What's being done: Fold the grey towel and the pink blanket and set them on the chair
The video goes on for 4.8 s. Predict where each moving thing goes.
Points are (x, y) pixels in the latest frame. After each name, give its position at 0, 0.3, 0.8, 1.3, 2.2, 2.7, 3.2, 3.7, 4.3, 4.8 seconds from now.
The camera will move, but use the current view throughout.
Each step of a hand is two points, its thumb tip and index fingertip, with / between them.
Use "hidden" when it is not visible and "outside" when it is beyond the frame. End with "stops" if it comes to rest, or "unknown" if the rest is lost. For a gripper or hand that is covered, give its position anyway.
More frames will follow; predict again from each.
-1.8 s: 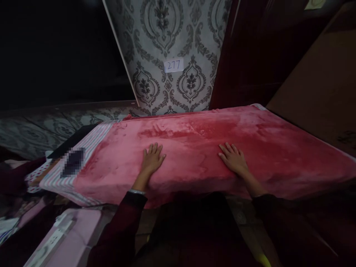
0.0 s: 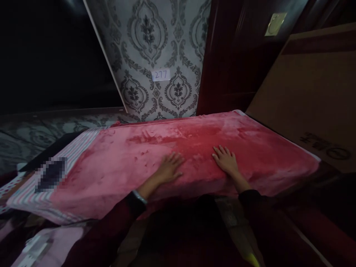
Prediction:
left hand: (181, 172)/(182, 159) (175, 156)/(177, 148) unknown
right hand: (213, 154)/(213, 148) (213, 154)/(213, 148) (213, 155)/(213, 148) (174, 155)/(172, 147) (267, 148)/(271, 145) (190, 148)/(189, 142) (192, 149)/(190, 144) (191, 148)/(189, 143) (169, 154)/(166, 146) (214, 131)/(215, 128)

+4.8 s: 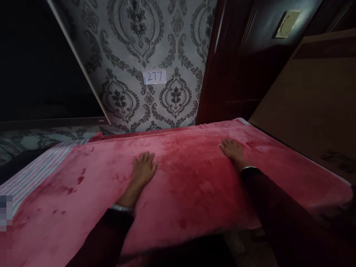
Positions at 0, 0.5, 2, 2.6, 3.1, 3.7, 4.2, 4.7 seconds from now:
left hand: (155, 163)/(153, 154) (156, 162)/(154, 154) (135, 156)/(127, 151) (158, 162)/(156, 155) (158, 162)/(156, 155) (159, 162)/(156, 155) (181, 171)/(183, 160) (125, 146)/(115, 145)
right hand: (220, 145)/(221, 141) (247, 161)/(249, 155) (182, 174)/(178, 163) (171, 199)/(161, 184) (208, 140)/(208, 136) (219, 149)/(216, 144) (190, 158)/(187, 152) (190, 158)/(187, 152)

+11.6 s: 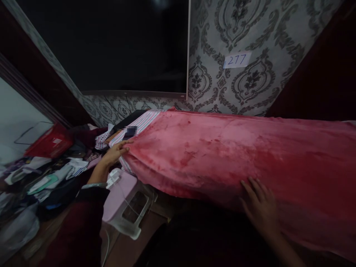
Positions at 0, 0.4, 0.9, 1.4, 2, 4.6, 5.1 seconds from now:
pink fleece blanket: (250, 159) (251, 161) (253, 160) (250, 161) (249, 155) (248, 162) (296, 140)
left hand: (130, 148)/(129, 144) (129, 142)/(129, 139) (126, 130)/(126, 127) (124, 112)/(125, 108) (139, 88)/(138, 89) (126, 94)/(123, 92) (95, 22)/(89, 2)
right hand: (243, 195)/(242, 179) (241, 192)/(239, 176) (228, 181)/(224, 169) (249, 170)/(241, 166) (320, 108)/(302, 110) outside unknown

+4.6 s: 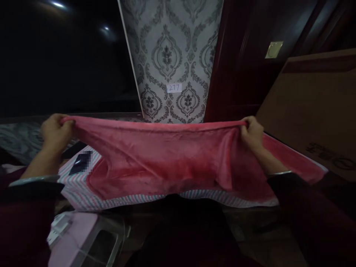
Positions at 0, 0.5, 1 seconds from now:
pink fleece blanket: (186, 159) (200, 139) (199, 134)
left hand: (74, 122)/(70, 121) (37, 70)/(30, 57) (71, 73)/(67, 67)
right hand: (241, 125)/(240, 124) (281, 80)/(282, 75) unknown

